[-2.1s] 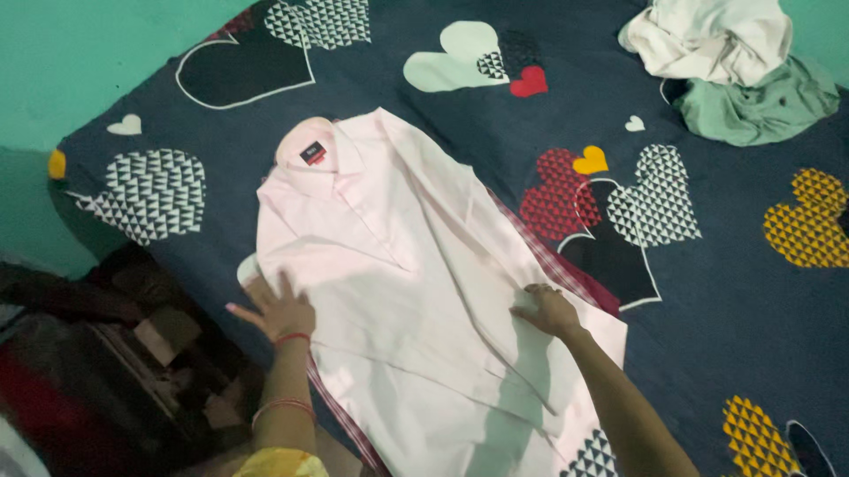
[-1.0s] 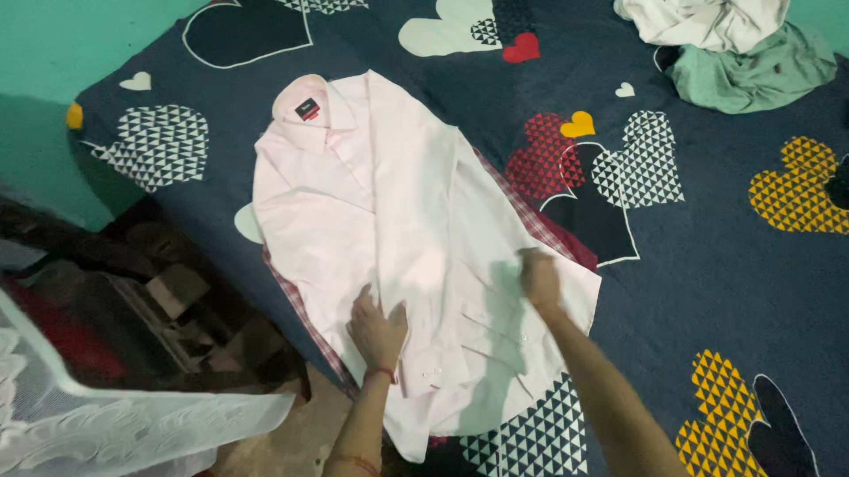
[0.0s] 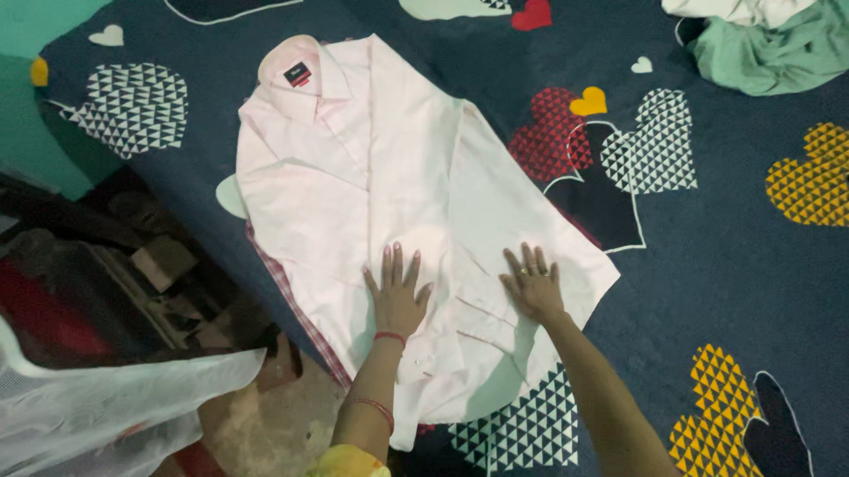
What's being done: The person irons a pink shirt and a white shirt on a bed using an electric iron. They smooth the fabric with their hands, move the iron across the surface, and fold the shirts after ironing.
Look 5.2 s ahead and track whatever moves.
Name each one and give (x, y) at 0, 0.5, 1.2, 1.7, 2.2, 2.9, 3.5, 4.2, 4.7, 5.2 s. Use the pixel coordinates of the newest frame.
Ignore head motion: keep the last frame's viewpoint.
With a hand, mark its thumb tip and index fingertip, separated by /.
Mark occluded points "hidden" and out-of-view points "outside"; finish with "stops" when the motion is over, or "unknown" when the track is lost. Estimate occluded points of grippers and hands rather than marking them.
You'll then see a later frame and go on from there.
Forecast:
pink shirt: (411, 228) (411, 225) (416, 257) (416, 257) (425, 239) (426, 234) (425, 205) stops
left hand: (430, 284)/(417, 251) (428, 314)/(424, 278) (430, 335)/(421, 299) (430, 348)/(406, 306) (423, 373)/(399, 374) (391, 410)/(382, 398) (454, 389)/(413, 341) (517, 419)/(481, 337) outside/(705, 400) outside
right hand: (502, 277)/(508, 248) (465, 342)/(459, 303) (460, 333)/(472, 296) (464, 352)/(468, 315) (484, 435)/(470, 394) (488, 452)/(479, 425) (490, 394)/(499, 339) (533, 440)/(561, 369) outside/(788, 462) outside

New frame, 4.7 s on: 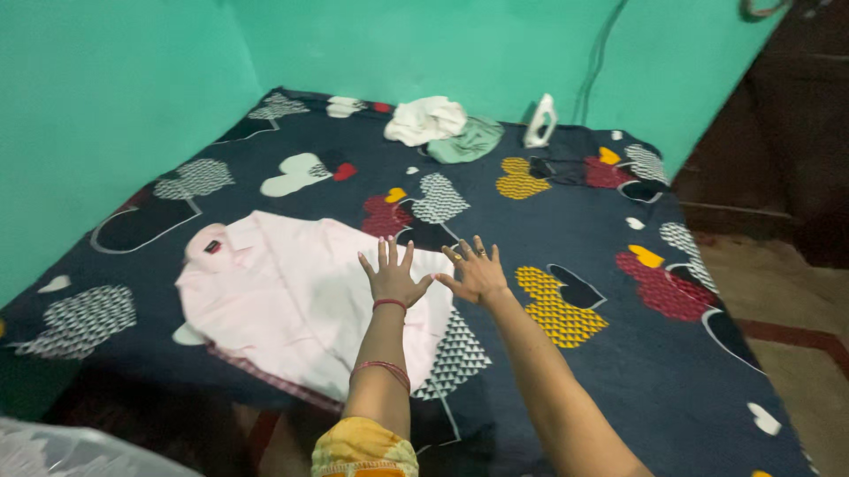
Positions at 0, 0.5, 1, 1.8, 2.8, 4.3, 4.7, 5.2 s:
left hand: (435, 277)/(409, 242) (560, 273)/(532, 235) (625, 259)/(595, 221) (772, 267)/(724, 229) outside/(794, 229) (845, 220)/(806, 196) (840, 215)/(799, 194) (839, 185)/(802, 169)
right hand: (435, 278)/(445, 246) (564, 270)/(578, 237) (632, 261)/(646, 232) (790, 264)/(785, 230) outside/(845, 230) outside/(828, 185) (848, 198)/(823, 175) outside/(828, 149)

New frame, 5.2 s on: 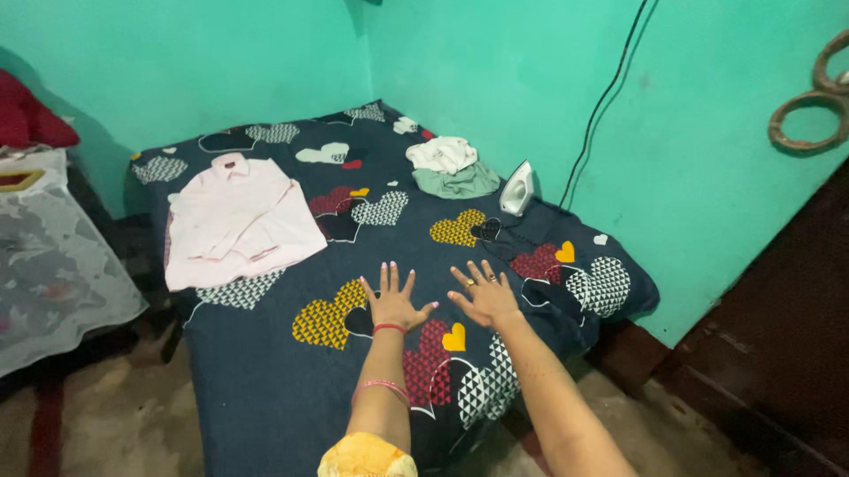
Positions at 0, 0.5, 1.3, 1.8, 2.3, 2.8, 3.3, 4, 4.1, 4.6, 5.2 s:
left hand: (435, 307)/(410, 270) (462, 283)/(436, 250) (508, 242)/(476, 219) (509, 229)/(478, 209) (506, 219)/(476, 202) (505, 209)/(475, 197) (497, 212)/(469, 202) (485, 229)/(460, 224) (487, 230)/(463, 226) (494, 234)/(469, 228) (478, 181)/(457, 174)
right hand: (450, 296)/(453, 267) (472, 272)/(473, 246) (532, 227)/(525, 207) (523, 216)/(515, 199) (517, 206)/(507, 193) (514, 194)/(503, 184) (503, 197)/(493, 189) (487, 224)/(477, 218) (488, 227)/(478, 221) (491, 230)/(481, 224) (475, 177)/(469, 169)

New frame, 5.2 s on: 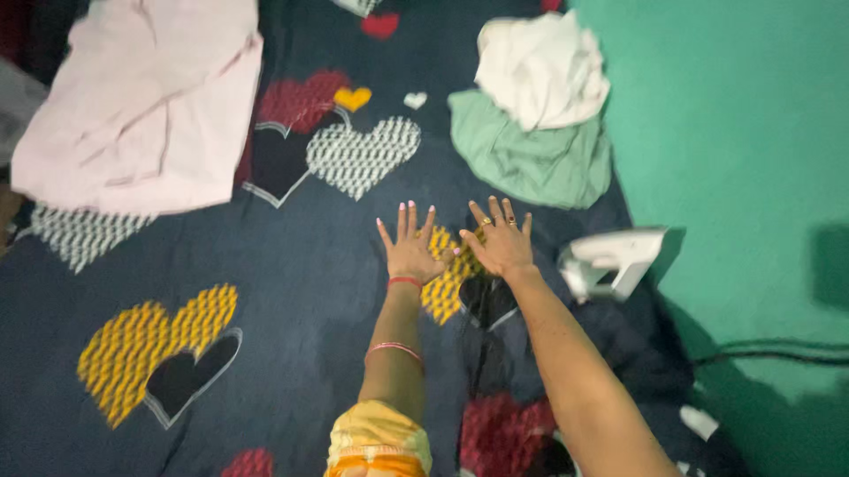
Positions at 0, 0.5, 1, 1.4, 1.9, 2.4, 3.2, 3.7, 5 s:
white shirt: (541, 70) (541, 70) (565, 67) (569, 74) (442, 174) (307, 235) (307, 294) (365, 271) (373, 298)
left hand: (459, 250)/(430, 207) (514, 167)/(499, 122) (499, 155)/(495, 123) (487, 169)/(484, 134) (345, 158)/(390, 150) (227, 198)/(272, 181) (220, 255)/(201, 178) (331, 300)/(324, 260) (282, 264)/(294, 268)
right hand: (463, 235)/(474, 203) (542, 140)/(565, 121) (549, 119)/(567, 110) (555, 114)/(555, 102) (407, 212)/(393, 187) (347, 330)/(329, 310) (461, 189)/(459, 151) (420, 105)/(404, 7) (388, 152)/(386, 144)

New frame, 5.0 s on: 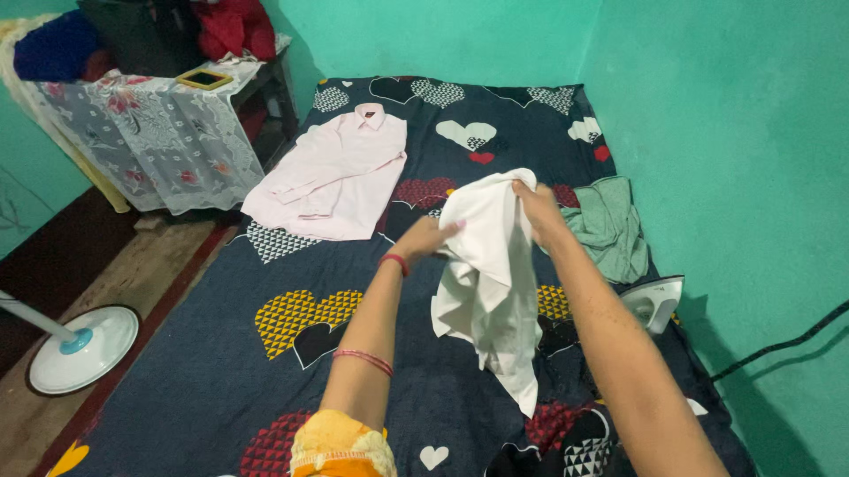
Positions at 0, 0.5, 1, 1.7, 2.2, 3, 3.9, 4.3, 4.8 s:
white shirt: (488, 272) (449, 280) (498, 244) (481, 271) (490, 281) (467, 222) (461, 287) (453, 210) (493, 256)
left hand: (466, 225)/(457, 241) (458, 163)/(443, 187) (498, 271)/(462, 200) (426, 201)/(433, 181) (495, 256)/(457, 190) (326, 123)/(338, 98) (297, 204)/(307, 193) (289, 104)/(304, 88) (342, 270)/(370, 255)
right hand: (512, 184)/(507, 185) (462, 218)/(466, 190) (522, 151)/(519, 144) (520, 222)/(535, 177) (524, 163)/(524, 160) (630, 120)/(623, 104) (664, 198)/(647, 188) (640, 88)/(630, 85) (644, 266)/(633, 250)

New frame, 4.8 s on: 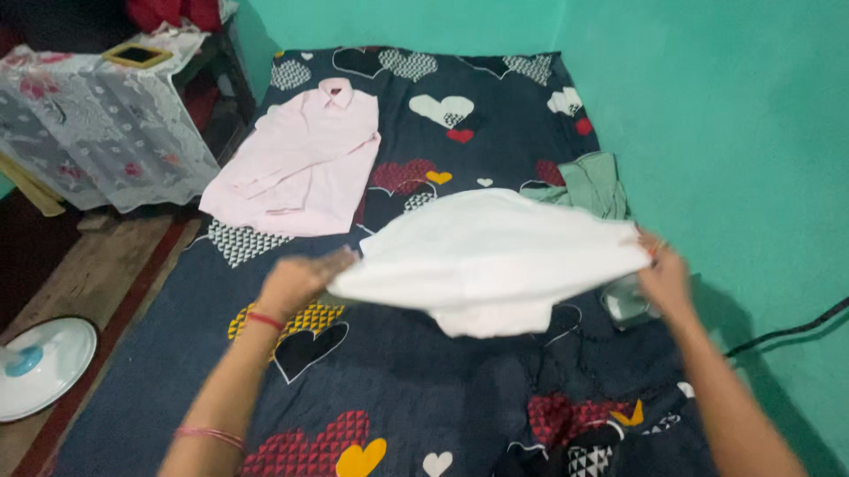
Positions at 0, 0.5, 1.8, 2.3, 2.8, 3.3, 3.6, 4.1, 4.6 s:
white shirt: (484, 252) (458, 331) (437, 306) (437, 299) (434, 276) (438, 285) (436, 290) (435, 291) (437, 284)
left hand: (326, 273)/(355, 256) (353, 427)/(380, 407) (391, 285)/(375, 268) (355, 239)/(348, 238) (344, 222)/(345, 219) (356, 231)/(352, 216) (401, 227)/(399, 206) (406, 247)/(405, 236) (402, 219)/(407, 207)
right hand: (639, 256)/(627, 240) (600, 392)/(589, 375) (473, 275)/(476, 257) (493, 231)/(502, 230) (501, 214)/(497, 209) (497, 220)/(491, 212) (447, 224)/(443, 209) (448, 238)/(447, 235) (425, 223)/(427, 212)

